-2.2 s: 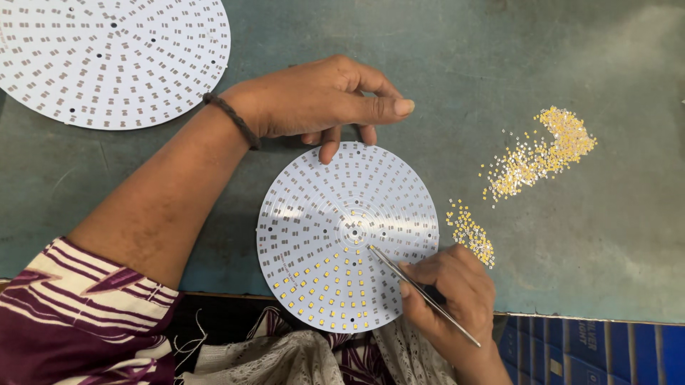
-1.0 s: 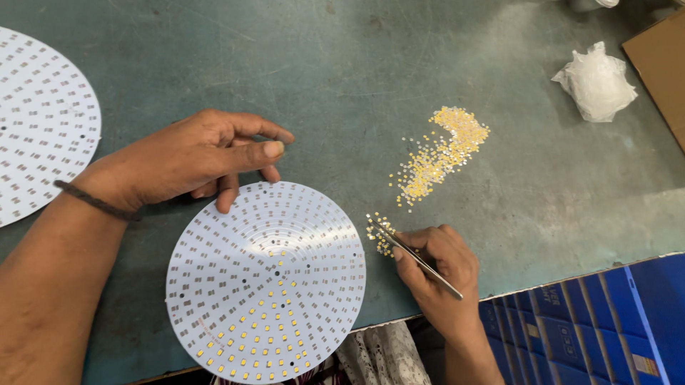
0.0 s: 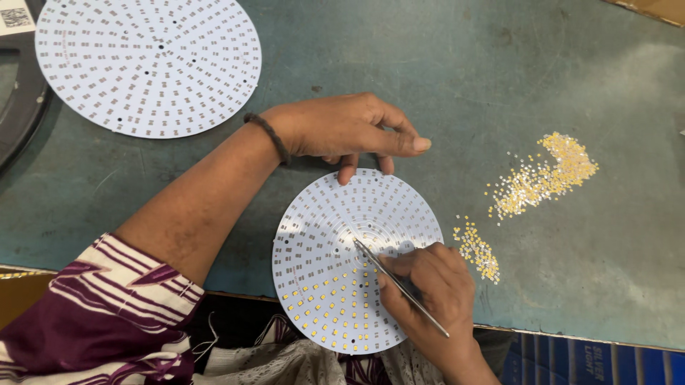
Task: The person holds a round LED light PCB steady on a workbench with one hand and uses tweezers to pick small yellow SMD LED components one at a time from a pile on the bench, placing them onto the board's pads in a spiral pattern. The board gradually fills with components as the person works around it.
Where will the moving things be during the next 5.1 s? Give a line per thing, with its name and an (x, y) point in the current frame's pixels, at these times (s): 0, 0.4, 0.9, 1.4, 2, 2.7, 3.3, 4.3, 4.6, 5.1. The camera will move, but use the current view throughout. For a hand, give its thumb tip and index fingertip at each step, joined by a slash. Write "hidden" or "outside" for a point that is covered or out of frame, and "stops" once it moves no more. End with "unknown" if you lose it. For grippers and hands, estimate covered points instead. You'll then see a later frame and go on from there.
metal tweezers: (402, 289) (505, 289) (488, 281) (434, 331) (474, 324) (482, 291) (456, 321) (482, 288) (489, 290) (484, 286)
left hand: (423, 150)/(407, 152) (405, 156)/(403, 149) (394, 155)/(394, 149) (408, 149)/(402, 149) (399, 153)/(403, 145) (398, 157)/(395, 148) (403, 150)/(401, 146) (398, 158)/(395, 147) stops
right hand: (381, 279)/(390, 267) (481, 262)/(488, 260) (464, 256)/(475, 248) (407, 313)/(424, 309) (435, 293)/(448, 288) (459, 269)/(472, 267) (430, 311)/(441, 303) (462, 270)/(472, 264) (466, 267)/(474, 261) (462, 271)/(472, 265)

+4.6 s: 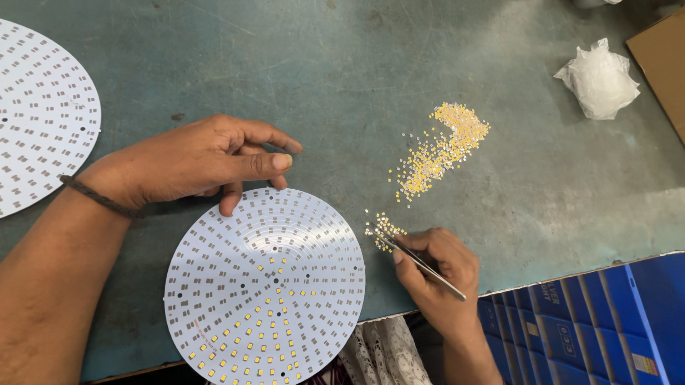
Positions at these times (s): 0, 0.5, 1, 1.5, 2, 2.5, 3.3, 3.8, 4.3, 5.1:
metal tweezers: (423, 265) (418, 263) (397, 307) (431, 256) (431, 255) (354, 293) (350, 295) (430, 256) (429, 259) (416, 301)
left hand: (292, 167)/(298, 151) (290, 166)/(298, 152) (296, 158)/(302, 152) (288, 170)/(298, 156) (290, 167)/(297, 156) (306, 155)/(309, 153) (311, 157)/(309, 153) (288, 166)/(298, 154) (289, 170)/(294, 158) (302, 158)/(305, 152)
right hand: (398, 249)/(405, 241) (395, 254)/(403, 246) (372, 311)/(381, 298) (406, 243)/(412, 234) (405, 240)/(411, 231) (332, 291)/(338, 278) (325, 289)/(339, 280) (411, 243)/(418, 237) (408, 243)/(415, 237) (389, 302)/(399, 295)

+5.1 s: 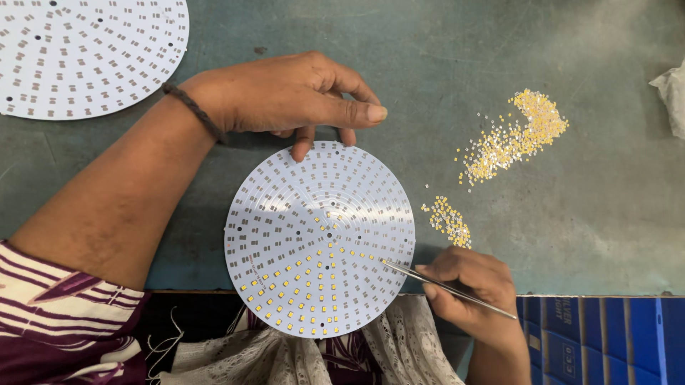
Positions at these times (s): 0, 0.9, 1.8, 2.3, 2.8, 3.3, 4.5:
metal tweezers: (449, 289) (465, 257) (463, 259) (420, 258) (417, 256) (478, 257) (417, 266)
left hand: (376, 119)/(369, 116) (362, 128)/(356, 118) (358, 129)/(358, 121) (387, 128)/(377, 127) (385, 126)/(375, 127) (358, 131)/(358, 123) (383, 129)/(372, 124)
right hand: (421, 284)/(432, 279) (443, 247)/(449, 238) (440, 250)/(446, 241) (396, 262)/(402, 249) (398, 257)/(404, 244) (452, 244)/(461, 236) (394, 267)/(399, 252)

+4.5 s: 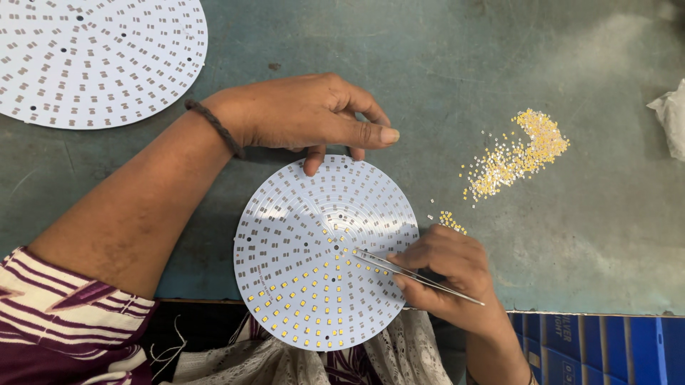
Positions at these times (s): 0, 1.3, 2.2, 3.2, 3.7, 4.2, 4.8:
metal tweezers: (420, 278) (483, 324) (482, 322) (458, 287) (480, 302) stops
left hand: (390, 143)/(378, 137) (351, 151)/(348, 133) (352, 153)/(358, 135) (369, 153)/(374, 129) (355, 157)/(352, 140) (355, 155)/(351, 137) (362, 156)/(368, 138)
right hand: (396, 278)/(402, 264) (465, 317)/(473, 313) (458, 312)/(468, 308) (428, 277)/(435, 266) (460, 290)/(474, 294) (461, 286)/(475, 289) (452, 289)/(463, 287)

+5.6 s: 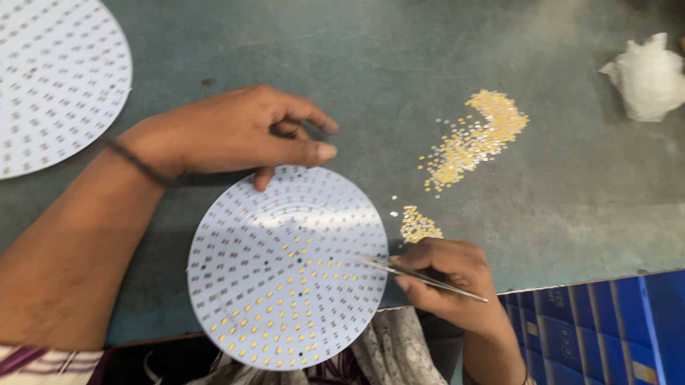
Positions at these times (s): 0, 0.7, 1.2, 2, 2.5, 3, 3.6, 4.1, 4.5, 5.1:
metal tweezers: (427, 280) (445, 275) (445, 275) (419, 284) (446, 275) (454, 253) (457, 251) (432, 285) (425, 284) (460, 264)
left hand: (325, 161)/(331, 138) (321, 165)/(317, 145) (322, 166)/(317, 143) (324, 161)/(329, 135) (328, 164)/(327, 140) (322, 166)/(320, 147) (324, 166)/(318, 147) (327, 166)/(329, 140) (328, 166)/(330, 140) (323, 168)/(323, 149)
right hand: (403, 276)/(406, 264) (424, 265)/(432, 256) (422, 265)/(430, 256) (400, 284)/(404, 274) (418, 265)/(422, 257) (428, 241)/(433, 230) (434, 240)/(439, 231) (410, 280)/(420, 275) (403, 288)/(413, 278) (435, 253)/(442, 250)

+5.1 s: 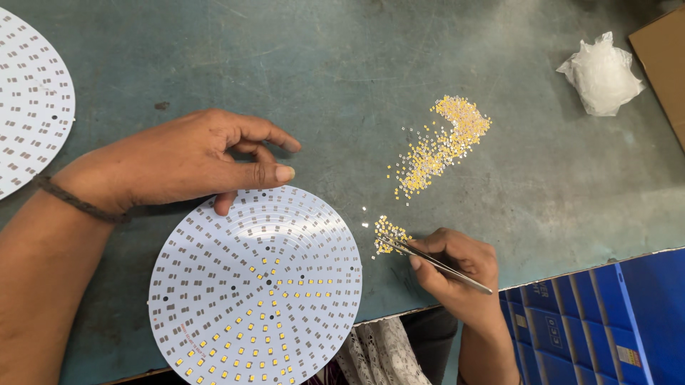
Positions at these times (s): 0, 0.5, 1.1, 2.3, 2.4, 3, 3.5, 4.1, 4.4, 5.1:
metal tweezers: (438, 264) (439, 269) (412, 290) (421, 261) (425, 261) (426, 259) (434, 262) (434, 264) (431, 266) (429, 278)
right hand: (413, 255)/(420, 251) (408, 260)/(415, 251) (389, 291)/(400, 285) (402, 258)/(406, 244) (402, 258)/(407, 244) (404, 254)/(408, 241) (411, 258)/(414, 245) (411, 259)/(416, 249) (407, 263)/(411, 250) (404, 274)/(411, 267)

